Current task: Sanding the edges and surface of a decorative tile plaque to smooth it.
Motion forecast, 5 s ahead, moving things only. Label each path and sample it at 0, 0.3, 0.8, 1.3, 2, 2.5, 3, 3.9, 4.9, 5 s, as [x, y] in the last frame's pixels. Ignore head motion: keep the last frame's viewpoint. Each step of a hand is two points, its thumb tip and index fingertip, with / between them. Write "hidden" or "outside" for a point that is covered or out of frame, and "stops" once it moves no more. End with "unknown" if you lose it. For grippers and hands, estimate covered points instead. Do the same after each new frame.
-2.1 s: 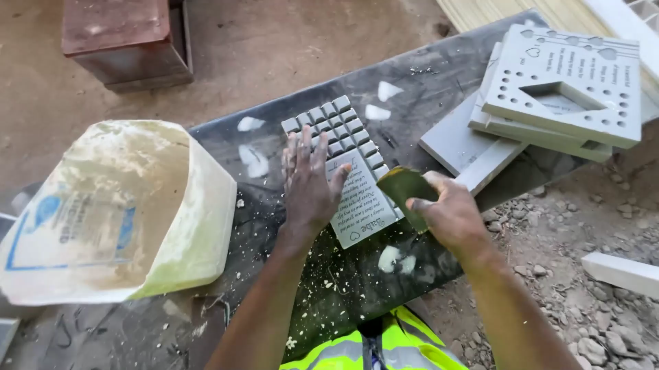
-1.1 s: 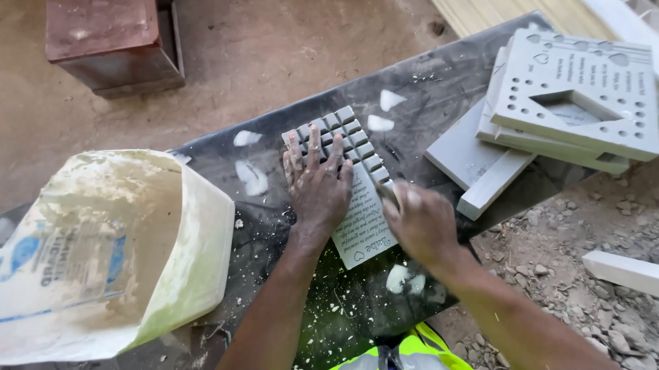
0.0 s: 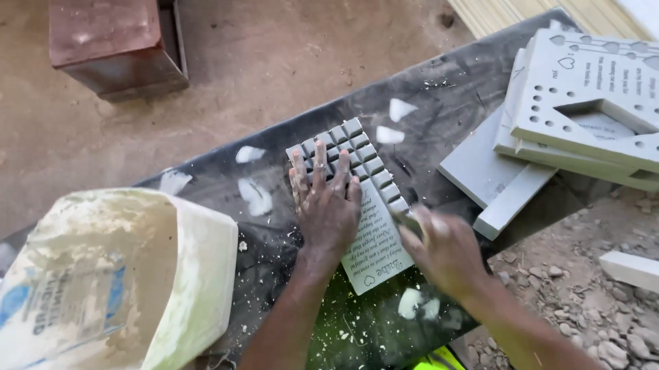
dark folded sandpaper: [410, 226] [351, 123] [357, 126] [398, 198] [374, 162] [431, 264] [383, 271] [343, 142] [404, 225] [445, 295]
right hand: [394, 231]/[408, 220] [347, 135]/[353, 116] [350, 146]/[358, 122] [379, 206]/[394, 187] [365, 162]/[373, 170] [414, 255]/[424, 251] [393, 312]/[391, 253] [344, 152]/[333, 130] [410, 243]/[396, 208] [464, 304]/[430, 270]

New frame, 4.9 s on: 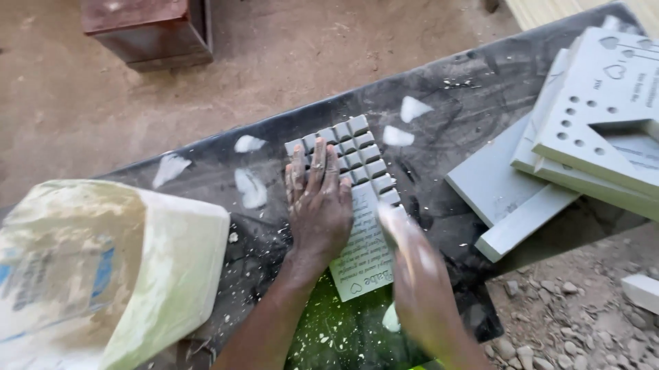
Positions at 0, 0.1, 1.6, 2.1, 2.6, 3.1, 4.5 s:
grey engraved tile plaque with grid pattern: [352, 205] [356, 202] [339, 217] [339, 217] [346, 203] [353, 203] [341, 209]
dark folded sandpaper: [391, 232] [428, 310] [350, 213] [374, 134] [356, 138] [346, 130] [349, 138]
left hand: [347, 181]/[329, 149] [350, 180]/[331, 146] [339, 218]/[347, 214] [325, 170]/[310, 150] [339, 182]/[328, 151] [346, 190]/[332, 156] [334, 183]/[321, 147]
right hand: [395, 253]/[386, 214] [443, 323]/[419, 280] [329, 232]/[339, 210] [355, 166]/[367, 170] [352, 168]/[376, 174] [349, 153]/[358, 155] [348, 164]/[371, 166]

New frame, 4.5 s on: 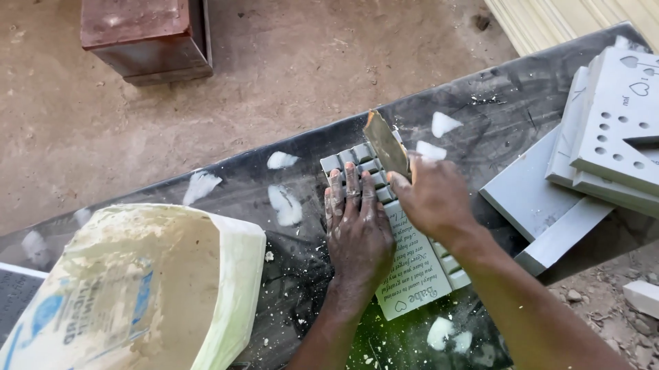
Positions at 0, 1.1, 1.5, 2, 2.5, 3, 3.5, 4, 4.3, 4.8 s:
dark folded sandpaper: [388, 150] [388, 172] [386, 168] [411, 121] [375, 152] [376, 152] [371, 73] [381, 162] [356, 147] [345, 123]
left hand: [383, 196]/[366, 160] [383, 199]/[364, 160] [388, 195]/[366, 167] [380, 189]/[362, 159] [381, 204]/[364, 167] [375, 210]/[365, 173] [378, 202]/[364, 164] [369, 200]/[348, 167] [375, 212]/[359, 183] [369, 219]/[353, 184]
right hand: [390, 176]/[408, 178] [394, 197]/[404, 183] [387, 195]/[400, 181] [392, 152]/[413, 155] [379, 178]/[395, 167] [377, 177]/[390, 159] [370, 102]/[386, 93] [368, 193]/[392, 193] [360, 163]/[368, 151] [353, 142]/[358, 139]

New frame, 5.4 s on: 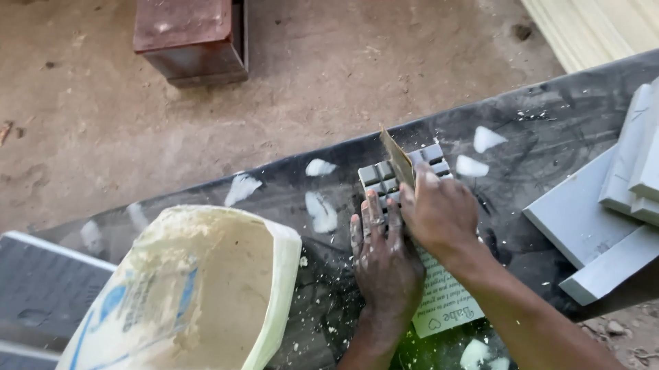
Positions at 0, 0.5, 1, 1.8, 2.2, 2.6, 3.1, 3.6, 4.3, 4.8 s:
dark folded sandpaper: [399, 162] [408, 172] [410, 157] [394, 170] [405, 186] [423, 108] [395, 192] [385, 183] [370, 139] [375, 114]
left hand: [413, 229]/[394, 198] [403, 232]/[389, 195] [419, 226]/[389, 195] [420, 226]/[383, 196] [403, 231]/[383, 193] [396, 235]/[378, 204] [399, 256]/[373, 224] [404, 255]/[378, 227] [406, 252]/[380, 221] [406, 252]/[382, 221]
right hand: [402, 186]/[416, 160] [408, 192]/[424, 165] [410, 184]/[427, 165] [401, 195]/[412, 172] [407, 216]/[425, 199] [410, 140]/[421, 141] [388, 217]/[408, 217] [386, 206]/[402, 179] [369, 161]/[382, 157] [384, 133]/[396, 129]

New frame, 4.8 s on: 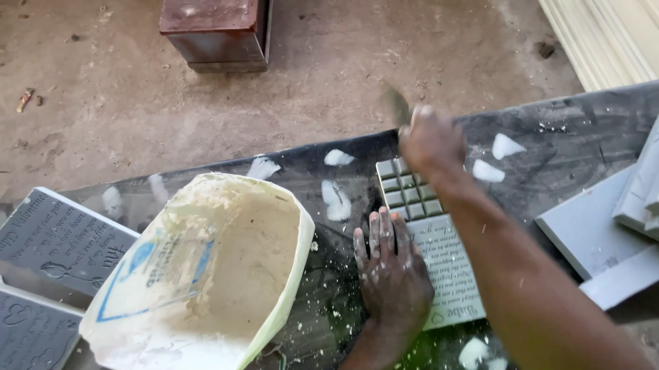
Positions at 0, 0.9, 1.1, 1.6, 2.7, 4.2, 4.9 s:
dark folded sandpaper: [398, 111] [383, 171] [377, 139] [384, 147] [503, 203] [421, 192] [465, 186]
left hand: [422, 246]/[397, 216] [419, 249]/[399, 219] [420, 247]/[394, 214] [415, 244]/[391, 214] [413, 256]/[389, 221] [412, 228]/[404, 220] [459, 293]/[398, 250]
right hand: [405, 130]/[418, 127] [395, 200]/[396, 182] [386, 157]/[388, 152] [391, 166]/[393, 154] [477, 230]/[481, 240] [421, 215]/[436, 196] [485, 204]/[478, 188]

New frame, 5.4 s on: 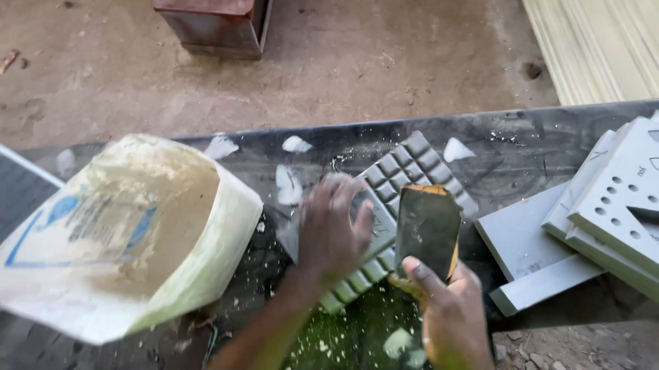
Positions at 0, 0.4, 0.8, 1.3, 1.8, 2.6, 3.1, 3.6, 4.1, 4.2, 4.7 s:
grey engraved tile plaque with grid pattern: [377, 221] [373, 238] [375, 240] [372, 237] [371, 241] [376, 238] [374, 246] stops
dark folded sandpaper: [426, 233] [412, 269] [417, 259] [407, 248] [389, 178] [397, 226] [393, 216] [388, 248] [377, 226] [372, 185] [381, 183]
left hand: [368, 205]/[360, 187] [370, 220]/[373, 197] [367, 230]/[359, 197] [365, 229]/[358, 202] [367, 230]/[356, 196] [371, 229]/[358, 198] [367, 233]/[356, 206] [373, 235]/[360, 204] [377, 238]/[364, 206] [371, 240]/[358, 209] [371, 235]/[357, 203]
right hand: [405, 256]/[409, 247] [405, 286]/[404, 279] [400, 286]/[446, 253] [392, 264]/[429, 244] [381, 195]/[400, 181] [382, 237]/[405, 232] [381, 234]/[400, 226] [379, 255]/[389, 247] [380, 240]/[381, 230] [375, 207]/[381, 198] [374, 200]/[389, 184]

